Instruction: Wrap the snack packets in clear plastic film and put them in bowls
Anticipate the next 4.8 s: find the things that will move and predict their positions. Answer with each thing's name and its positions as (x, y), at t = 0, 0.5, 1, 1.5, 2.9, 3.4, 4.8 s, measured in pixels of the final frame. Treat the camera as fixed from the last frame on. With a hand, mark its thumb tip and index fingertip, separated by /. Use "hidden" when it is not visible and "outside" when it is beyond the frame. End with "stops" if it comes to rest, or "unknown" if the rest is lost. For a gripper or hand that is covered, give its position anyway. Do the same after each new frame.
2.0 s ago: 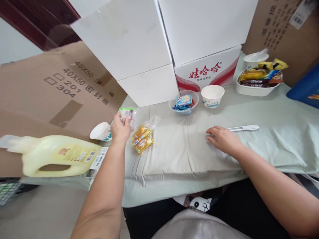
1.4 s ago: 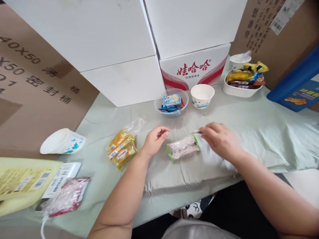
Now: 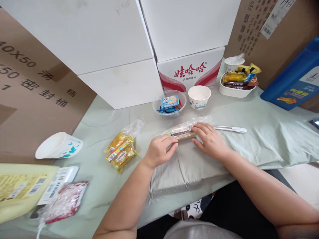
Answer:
green-edged wafer snack packet: (182, 133) (183, 134) (186, 136) (185, 140) (165, 89) (169, 105) (169, 105)
clear plastic film sheet: (185, 129) (182, 129) (182, 138) (183, 147) (173, 158) (177, 159) (184, 154)
left hand: (175, 143)/(177, 143) (174, 143)/(178, 146) (182, 142)/(178, 129) (179, 148)/(180, 135) (165, 97)/(162, 89) (186, 123)/(184, 122) (158, 178)/(157, 181)
right hand: (194, 139)/(190, 130) (197, 136)/(193, 135) (196, 136)/(199, 137) (200, 130)/(200, 137) (198, 145)/(193, 140) (197, 146)/(193, 140) (218, 173)/(217, 173)

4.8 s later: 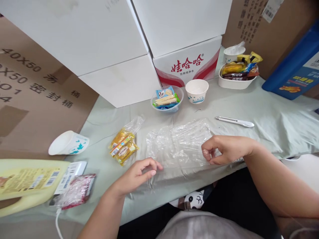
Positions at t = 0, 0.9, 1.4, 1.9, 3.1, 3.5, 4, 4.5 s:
clear plastic film sheet: (179, 147) (179, 143) (191, 140) (185, 143) (186, 138) (187, 139) (187, 156) (178, 147)
left hand: (156, 170)/(155, 173) (152, 136)/(151, 133) (185, 155)/(183, 137) (168, 158)/(165, 143) (166, 141)/(167, 138) (165, 144)/(163, 136) (203, 177)/(210, 169) (172, 144)/(171, 142)
right hand: (213, 164)/(212, 164) (202, 127)/(203, 125) (212, 120)/(211, 116) (206, 135)/(205, 130) (203, 127)/(201, 125) (207, 134)/(207, 128) (201, 146)/(196, 146) (196, 153)/(190, 160)

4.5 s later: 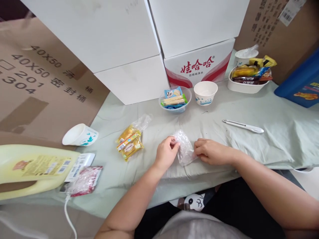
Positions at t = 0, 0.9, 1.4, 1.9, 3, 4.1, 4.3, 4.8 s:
clear plastic film sheet: (183, 147) (185, 147) (186, 148) (186, 148) (199, 94) (204, 90) stops
yellow snack packet: (127, 133) (127, 133) (127, 133) (127, 133) (127, 133) (132, 133) (137, 132) (162, 137)
clear plastic film sheet: (140, 124) (140, 124) (140, 124) (140, 124) (140, 124) (143, 129) (148, 129) (174, 141)
left hand: (178, 144)/(176, 142) (186, 149)/(187, 139) (182, 151)/(188, 140) (176, 147)/(184, 140) (172, 146)/(175, 146) (146, 151)/(141, 135) (128, 154)/(133, 142) (164, 146)/(169, 140)
right hand: (201, 155)/(195, 161) (195, 159)/(188, 156) (194, 156)/(192, 160) (190, 142)/(192, 142) (201, 99)/(197, 101) (153, 127)/(152, 126) (157, 128)/(156, 129) (189, 145)/(184, 149)

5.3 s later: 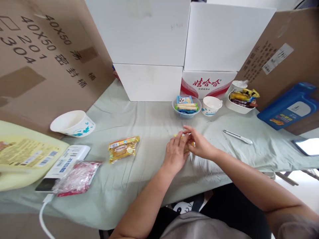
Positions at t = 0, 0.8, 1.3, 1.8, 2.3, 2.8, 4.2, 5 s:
yellow snack packet: (183, 139) (174, 137) (173, 138) (177, 144) (189, 144) (190, 143) (196, 144) (193, 99)
clear plastic film sheet: (188, 141) (177, 137) (178, 141) (178, 143) (188, 144) (185, 146) (195, 143) (191, 144)
left hand: (186, 150)/(187, 135) (173, 138)/(170, 132) (175, 143)/(180, 136) (179, 148)/(174, 135) (179, 139)/(179, 140) (170, 138)/(172, 136) (185, 156)/(193, 136) (181, 161)/(181, 137)
right hand: (188, 144)/(182, 128) (214, 139)/(209, 135) (188, 149)/(179, 145) (187, 146)/(182, 143) (193, 149)/(190, 136) (202, 144)/(203, 144) (199, 149)/(195, 137) (197, 97)/(199, 96)

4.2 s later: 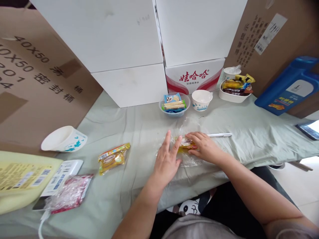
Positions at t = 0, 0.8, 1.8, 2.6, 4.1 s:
yellow snack packet: (186, 144) (181, 95) stops
clear plastic film sheet: (185, 143) (181, 145) (182, 146) (180, 158) (178, 146)
left hand: (177, 158)/(180, 136) (173, 163)/(171, 139) (171, 158)/(170, 142) (159, 175)/(157, 177) (180, 164)/(179, 146)
right hand: (190, 149)/(185, 137) (184, 93)/(186, 92) (181, 101)/(184, 99) (215, 179)/(206, 160) (207, 129)/(209, 125)

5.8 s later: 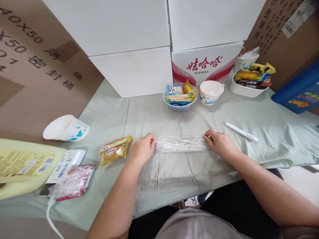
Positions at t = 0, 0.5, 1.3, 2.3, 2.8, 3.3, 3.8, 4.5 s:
clear plastic film sheet: (180, 143) (175, 142) (181, 161) (173, 151) (176, 151) (183, 157) (181, 146) (185, 143)
left hand: (154, 140)/(154, 141) (162, 143)/(162, 138) (204, 180)/(203, 168) (162, 141)/(161, 138) (171, 144)/(174, 142) (183, 158)/(186, 148) (174, 151)/(178, 134) (178, 150)/(179, 149)
right hand: (205, 136)/(206, 137) (190, 162)/(184, 143) (208, 162)/(204, 154) (197, 159)/(186, 161) (182, 172)/(177, 168) (186, 177)/(181, 179) (183, 138)/(184, 139) (188, 137)/(186, 134)

